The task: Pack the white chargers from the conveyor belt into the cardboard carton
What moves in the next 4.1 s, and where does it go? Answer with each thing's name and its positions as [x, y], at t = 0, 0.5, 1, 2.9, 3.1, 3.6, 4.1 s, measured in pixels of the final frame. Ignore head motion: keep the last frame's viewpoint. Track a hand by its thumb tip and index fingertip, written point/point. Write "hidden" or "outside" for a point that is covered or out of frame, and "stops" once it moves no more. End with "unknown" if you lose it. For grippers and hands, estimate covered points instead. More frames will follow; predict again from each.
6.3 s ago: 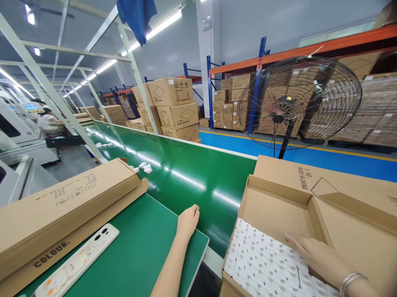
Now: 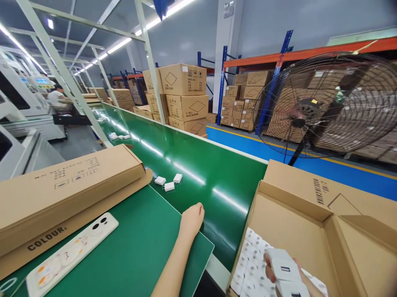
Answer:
stack of white chargers: [261, 226] [322, 262] outside hidden hidden hidden hidden
stack of white chargers: [169, 182] [169, 182] [169, 182] hidden [191, 201] [205, 202] [205, 206]

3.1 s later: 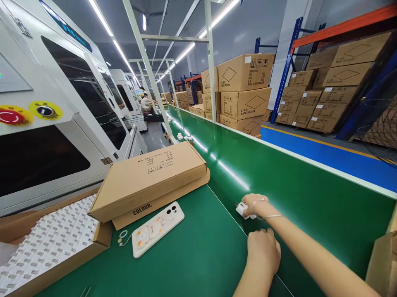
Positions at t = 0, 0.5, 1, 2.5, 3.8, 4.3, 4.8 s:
stack of white chargers: [244, 210] [262, 219] [265, 225] outside hidden hidden hidden
left hand: [276, 241]/[276, 243] [277, 243]/[274, 244] [283, 254]/[277, 249] [274, 239]/[273, 247] [273, 235]/[274, 245] [275, 239]/[279, 249] [276, 240]/[279, 249]
right hand: [245, 214]/[246, 207] [263, 228]/[259, 209] [263, 231]/[258, 221] unknown

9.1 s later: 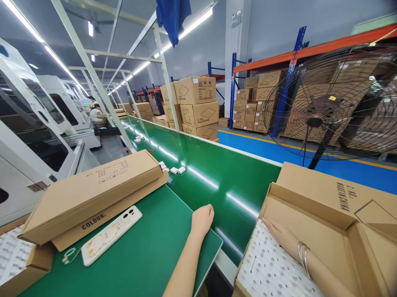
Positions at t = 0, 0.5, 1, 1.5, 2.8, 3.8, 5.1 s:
stack of white chargers: [177, 171] [177, 171] [177, 171] [177, 171] [177, 171] [177, 171] [193, 188]
right hand: [263, 218]/[261, 229] [263, 219]/[262, 230] [262, 220]/[262, 232] [262, 219]/[261, 230] [261, 219]/[268, 233] [262, 219]/[265, 235] [214, 197]/[205, 195]

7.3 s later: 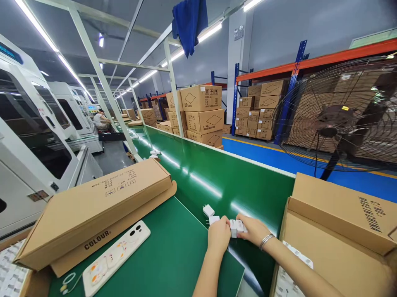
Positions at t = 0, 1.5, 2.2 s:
stack of white chargers: [236, 227] [318, 290] [346, 288]
pair of white chargers: [212, 217] [231, 228] [234, 228]
left hand: [225, 225]/[229, 226] [221, 232]/[229, 224] [227, 232]/[229, 225]
right hand: [241, 237]/[237, 226] [306, 251]/[297, 267] [326, 257]/[328, 269]

